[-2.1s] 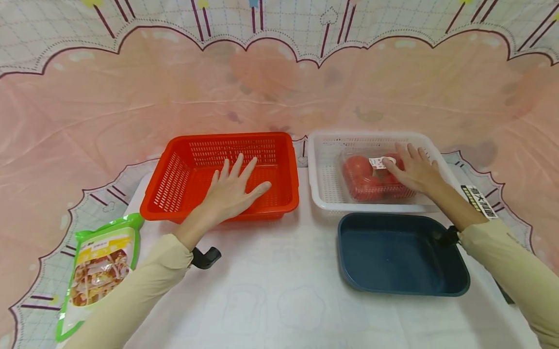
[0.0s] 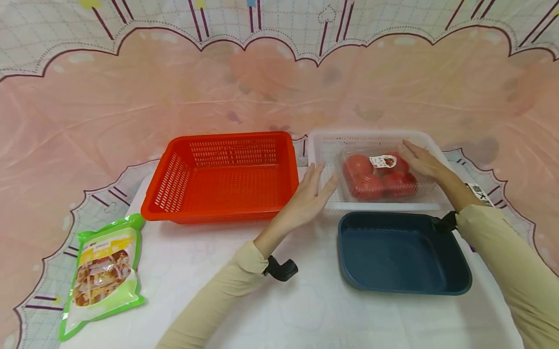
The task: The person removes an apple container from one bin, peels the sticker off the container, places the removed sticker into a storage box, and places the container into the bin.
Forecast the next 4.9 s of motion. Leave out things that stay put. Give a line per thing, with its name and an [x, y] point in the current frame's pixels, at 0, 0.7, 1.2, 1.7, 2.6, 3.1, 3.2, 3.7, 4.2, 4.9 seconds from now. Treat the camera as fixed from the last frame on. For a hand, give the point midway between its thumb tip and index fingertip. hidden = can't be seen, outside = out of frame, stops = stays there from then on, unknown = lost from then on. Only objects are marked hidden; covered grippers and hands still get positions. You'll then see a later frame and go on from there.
left hand: [325, 169] [322, 171] [316, 173] [316, 175] [317, 177] unknown

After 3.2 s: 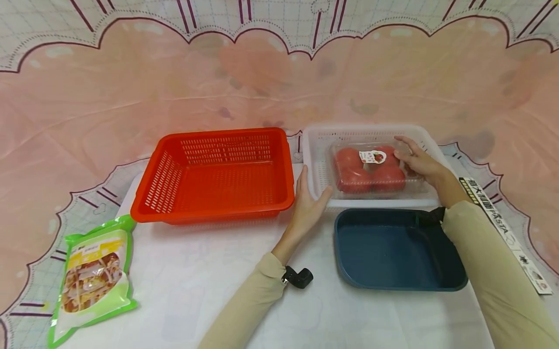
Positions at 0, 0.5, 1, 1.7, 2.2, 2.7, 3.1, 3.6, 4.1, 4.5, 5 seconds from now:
white fruit label sticker: [372, 157] [371, 156] [372, 156] [375, 154] [377, 150] [378, 146] stops
left hand: [313, 174] [312, 175] [312, 175] [312, 177] [312, 177] [312, 177] [312, 177] [311, 177] [311, 171] [328, 141] [337, 136]

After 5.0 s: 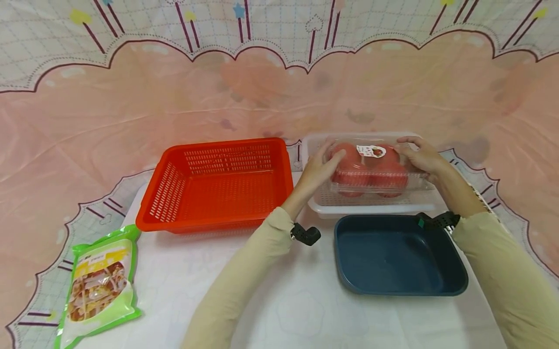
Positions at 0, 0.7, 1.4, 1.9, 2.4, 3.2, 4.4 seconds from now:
clear plastic container of red apples: [369, 167] [368, 163] [357, 162] [343, 164] [330, 167] [298, 185] [268, 277]
white fruit label sticker: [371, 151] [370, 146] [360, 144] [348, 146] [334, 148] [300, 167] [271, 255]
left hand: [334, 143] [332, 137] [321, 134] [308, 133] [293, 135] [257, 156] [221, 247]
right hand: [387, 143] [388, 139] [382, 137] [372, 138] [359, 142] [330, 160] [305, 238]

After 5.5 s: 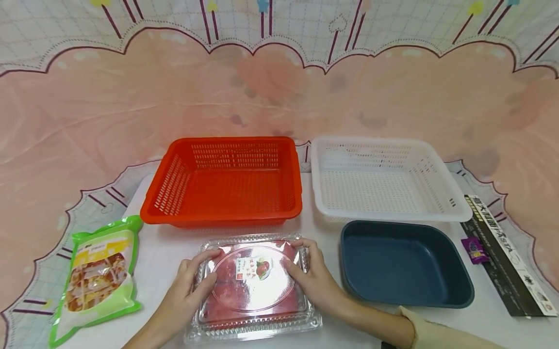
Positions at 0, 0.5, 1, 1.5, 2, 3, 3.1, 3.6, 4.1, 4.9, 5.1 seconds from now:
right hand: [282, 253] [281, 253] [280, 253] [280, 253] [248, 262] [234, 264] [234, 264] [235, 265] [235, 266] [243, 273] [247, 275]

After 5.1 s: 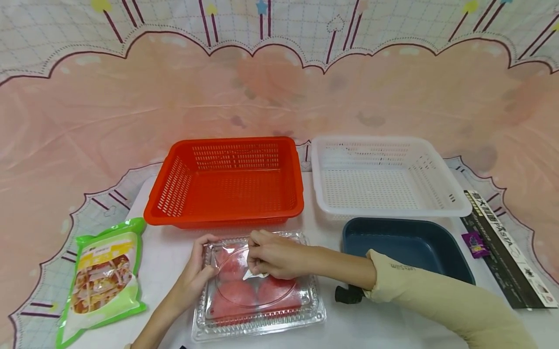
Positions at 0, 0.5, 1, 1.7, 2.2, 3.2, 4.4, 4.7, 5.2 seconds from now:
white fruit label sticker: [253, 273] [259, 275] [261, 275] [263, 275] [309, 263] [376, 266] stops
right hand: [251, 274] [263, 277] [264, 277] [267, 276] [314, 263] [368, 263] [365, 259] [364, 257] [337, 254]

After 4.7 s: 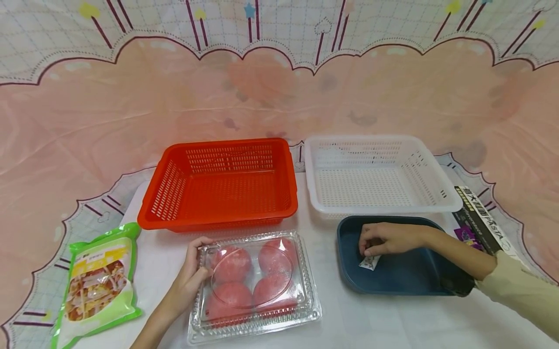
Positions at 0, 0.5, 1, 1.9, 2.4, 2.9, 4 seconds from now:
left hand: [206, 254] [205, 255] [206, 254] [206, 253] [206, 253] [206, 252] [186, 250]
right hand: [358, 255] [330, 252] [288, 245] [283, 238] [282, 236] [284, 236] [284, 230]

